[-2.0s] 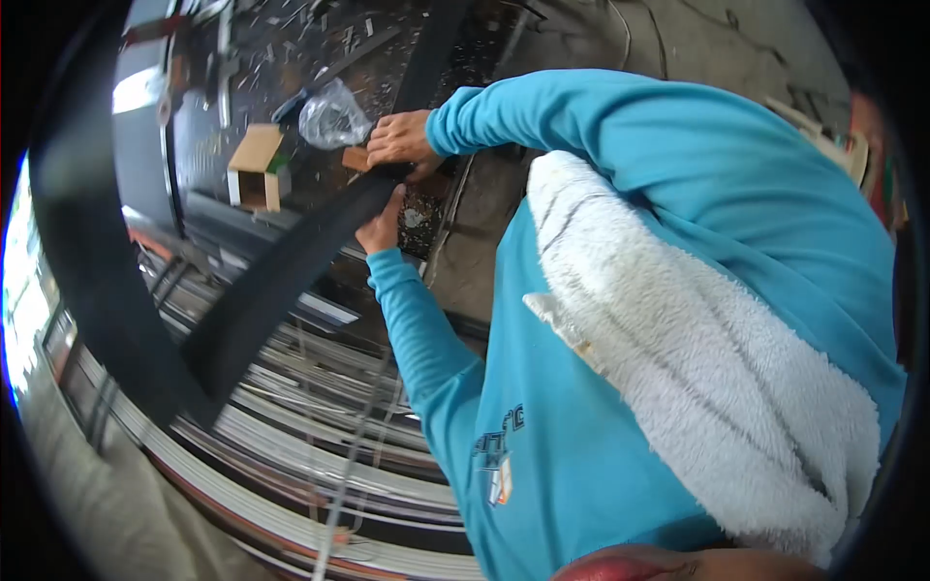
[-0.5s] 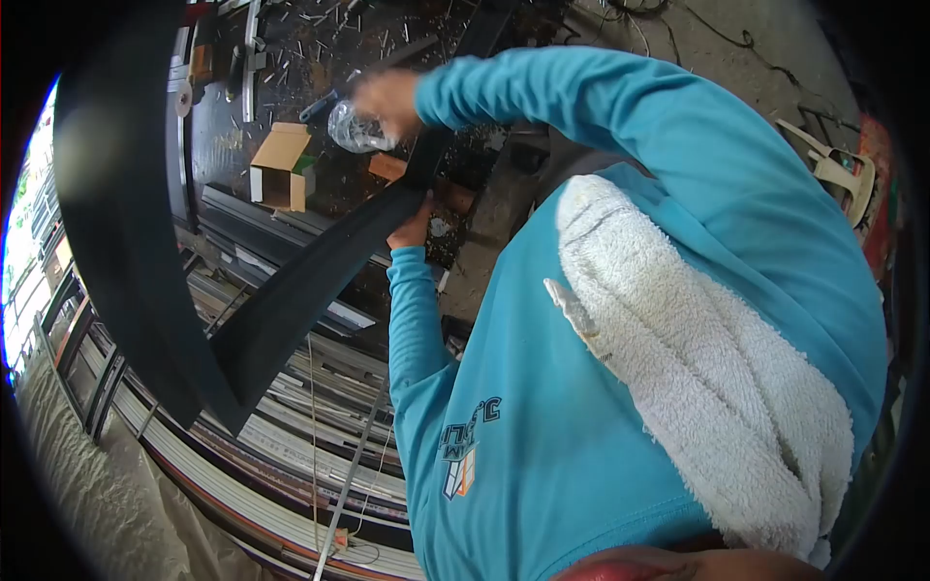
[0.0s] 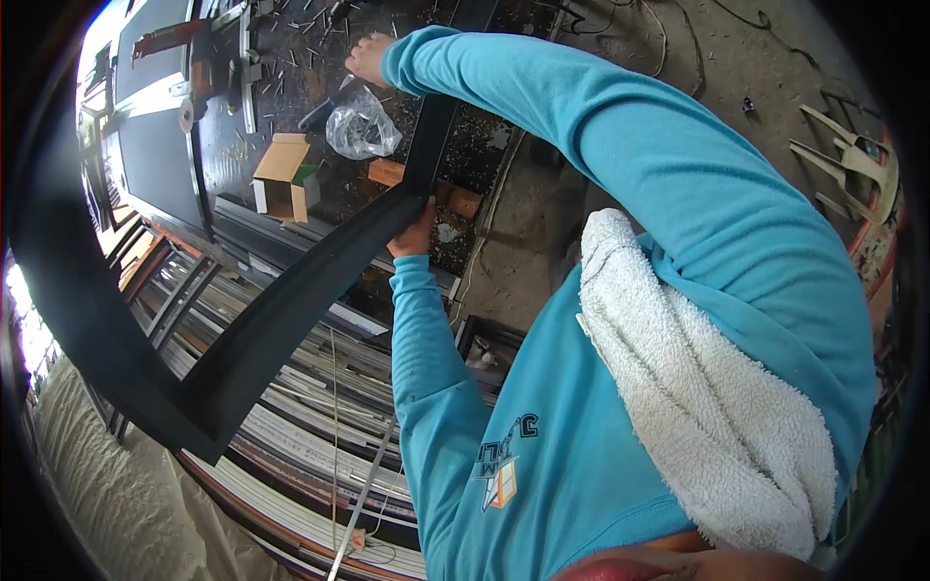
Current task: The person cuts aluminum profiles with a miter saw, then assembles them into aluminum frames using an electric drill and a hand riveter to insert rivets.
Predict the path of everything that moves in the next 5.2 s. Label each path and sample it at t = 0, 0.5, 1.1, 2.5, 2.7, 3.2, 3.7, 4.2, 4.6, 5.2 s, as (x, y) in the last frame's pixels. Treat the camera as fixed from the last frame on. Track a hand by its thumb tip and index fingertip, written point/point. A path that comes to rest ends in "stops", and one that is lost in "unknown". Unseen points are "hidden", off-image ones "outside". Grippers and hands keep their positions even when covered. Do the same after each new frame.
black aluminum frame: (276, 320) (274, 305) (281, 293) (276, 297) (275, 297) (259, 288) (301, 293) (343, 297) (350, 299) (352, 305)
metal file with blue-black handle: (337, 96) (441, 75) (525, 151) (493, 123) (471, 188) (355, 127) (356, 109) stops
green electric drill: hidden hidden hidden hidden hidden hidden hidden outside (453, 111) (443, 127)
left hand: (435, 201)/(412, 193) (419, 210)/(395, 200) (408, 214)/(383, 207) (412, 212)/(392, 204) (415, 210)/(395, 202) (428, 202)/(414, 200) unknown
right hand: (375, 71)/(358, 64) (441, 108)/(424, 100) (502, 189)/(493, 188) (494, 165)/(484, 169) (500, 214)/(492, 218) (372, 97)/(369, 76) unknown

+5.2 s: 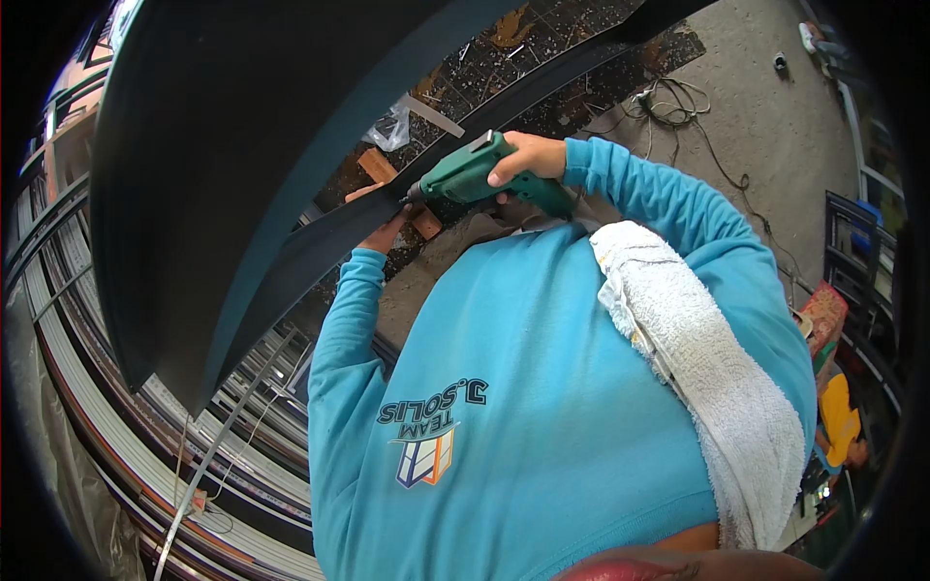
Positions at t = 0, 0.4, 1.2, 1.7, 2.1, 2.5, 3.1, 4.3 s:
black aluminum frame: (291, 269) (301, 182) (360, 170) (281, 168) (272, 249) (271, 244) (271, 254) (311, 246)
green electric drill: (477, 171) (464, 166) (459, 165) (456, 164) (452, 172) (453, 172) (455, 169) (483, 167)
left hand: (410, 211)/(395, 201) (407, 211)/(395, 204) (404, 209)/(390, 198) (406, 206)/(393, 196) (409, 207)/(396, 197) (406, 207)/(393, 196) (406, 209)/(392, 195) (428, 220)/(417, 208)
right hand: (494, 180)/(472, 174) (481, 166)/(471, 171) (479, 166)/(462, 164) (480, 167)/(467, 165) (479, 171)/(470, 165) (474, 167)/(469, 167) (481, 172)/(465, 165) (494, 143)/(489, 146)

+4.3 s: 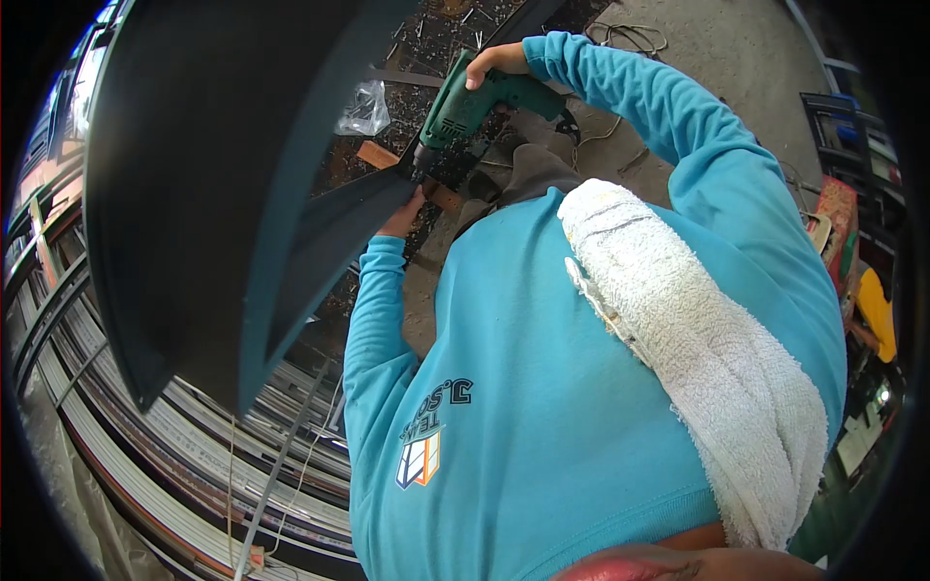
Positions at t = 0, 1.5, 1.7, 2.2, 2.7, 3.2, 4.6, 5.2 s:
black aluminum frame: (312, 247) (295, 86) (308, 155) (455, 215) (342, 200) (352, 183) (327, 140) outside
metal file with blue-black handle: (395, 76) (356, 70) (351, 70) (320, 22) (511, 140) (446, 149) (430, 117) (398, 83)
green electric drill: (465, 105) (464, 1) stops
left hand: (426, 191)/(413, 185) (416, 190)/(392, 181) (418, 191)/(394, 182) (420, 185)/(395, 172) (381, 185)/(353, 159) (377, 192)/(355, 165) (409, 183)/(394, 172) (351, 114)/(351, 111)
right hand: (470, 88)/(467, 97) (404, 76)/(394, 55) (398, 78)/(390, 63) (361, 32)/(365, 19) (539, 110)/(527, 95) (487, 131)/(480, 120) (485, 149)/(471, 136) outside

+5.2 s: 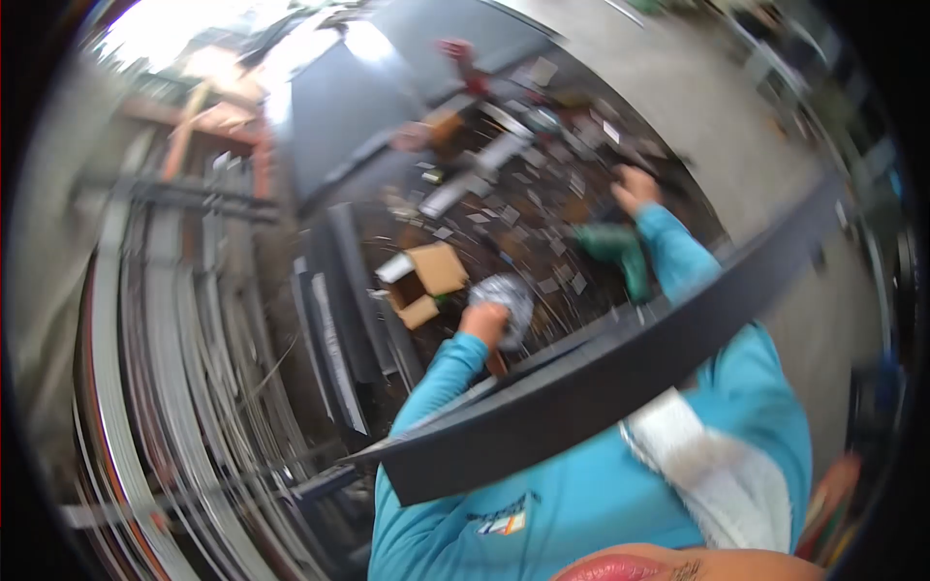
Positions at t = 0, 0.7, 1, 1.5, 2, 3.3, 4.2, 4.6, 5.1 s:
black aluminum frame: (596, 385) (596, 385) (596, 385) (596, 385) (596, 385) (436, 420) (635, 144) (673, 142) (670, 132)
metal file with blue-black handle: (541, 321) (534, 277) stops
hand riveter: (639, 163) (656, 125) (640, 343) (583, 456) (589, 444) (549, 416) (524, 402) (524, 407) (572, 424)
small blind rivet: hidden hidden hidden (527, 461) (548, 443) hidden hidden hidden hidden
left hand: (497, 321)/(498, 317) (476, 310)/(478, 305) (423, 391)/(427, 389) (506, 457)/(514, 458) (534, 443)/(544, 426) (507, 399)/(498, 387) (534, 377)/(527, 365) (540, 380)/(533, 366) (533, 380)/(526, 365)
right hand: (615, 188)/(618, 171) (647, 158)/(652, 151) (623, 332)/(623, 324) (578, 470)/(569, 463) (591, 472)/(586, 456) (534, 408)/(541, 404) (527, 418)/(528, 398) (513, 396)/(517, 405) (577, 414)/(548, 436)

